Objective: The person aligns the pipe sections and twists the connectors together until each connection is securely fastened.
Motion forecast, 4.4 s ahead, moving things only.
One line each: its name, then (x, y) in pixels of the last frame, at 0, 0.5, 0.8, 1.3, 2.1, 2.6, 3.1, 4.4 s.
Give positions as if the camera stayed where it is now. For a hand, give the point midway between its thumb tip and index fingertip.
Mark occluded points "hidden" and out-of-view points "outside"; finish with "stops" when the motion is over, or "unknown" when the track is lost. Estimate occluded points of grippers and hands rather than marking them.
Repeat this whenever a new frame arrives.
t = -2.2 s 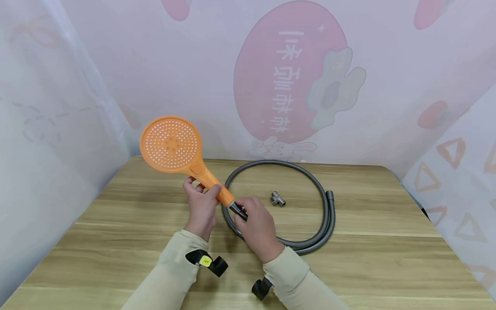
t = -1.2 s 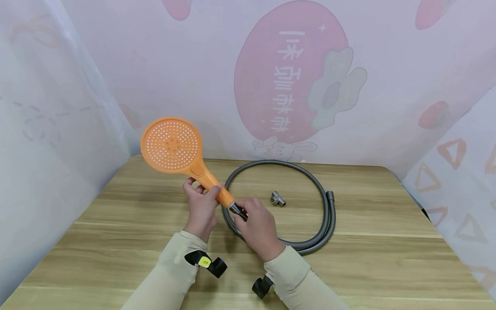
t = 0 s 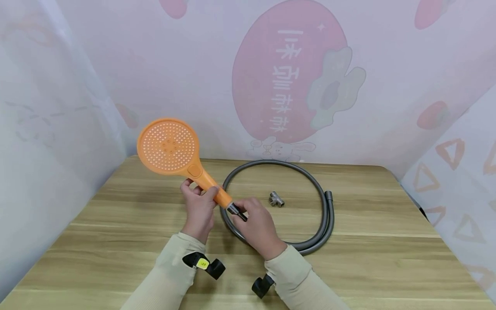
orange shower head: (180, 159) (180, 159) (180, 160) (179, 160) (178, 160) (177, 162) (176, 164) (172, 170)
left hand: (199, 181) (198, 181) (198, 181) (197, 181) (194, 180) (192, 181) (191, 183) (184, 187)
right hand: (224, 210) (224, 210) (224, 209) (225, 208) (232, 206) (239, 206) (246, 208) (258, 213)

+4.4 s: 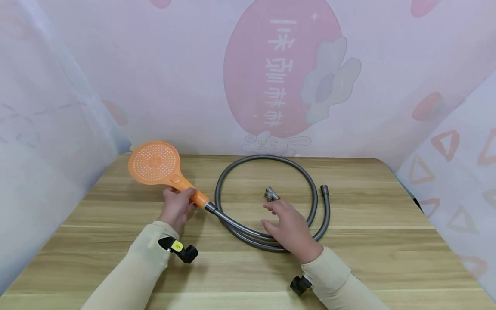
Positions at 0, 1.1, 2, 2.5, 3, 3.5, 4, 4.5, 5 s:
orange shower head: (164, 171) (167, 174) (169, 176) (171, 178) stops
left hand: (178, 187) (182, 188) (183, 188) (186, 189) stops
right hand: (253, 213) (263, 213) (265, 214) (265, 214) (268, 215) stops

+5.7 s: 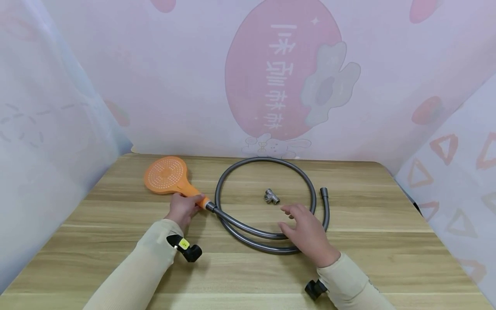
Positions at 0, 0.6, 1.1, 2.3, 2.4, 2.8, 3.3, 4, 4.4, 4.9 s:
left hand: (189, 193) (186, 194) (183, 191) (197, 177) (198, 177) (202, 176) (210, 174) (227, 172) (237, 173) (246, 173)
right hand: (271, 216) (271, 215) (273, 215) (281, 213) (281, 213) (282, 213) (285, 212) (291, 206) (296, 202) (302, 197)

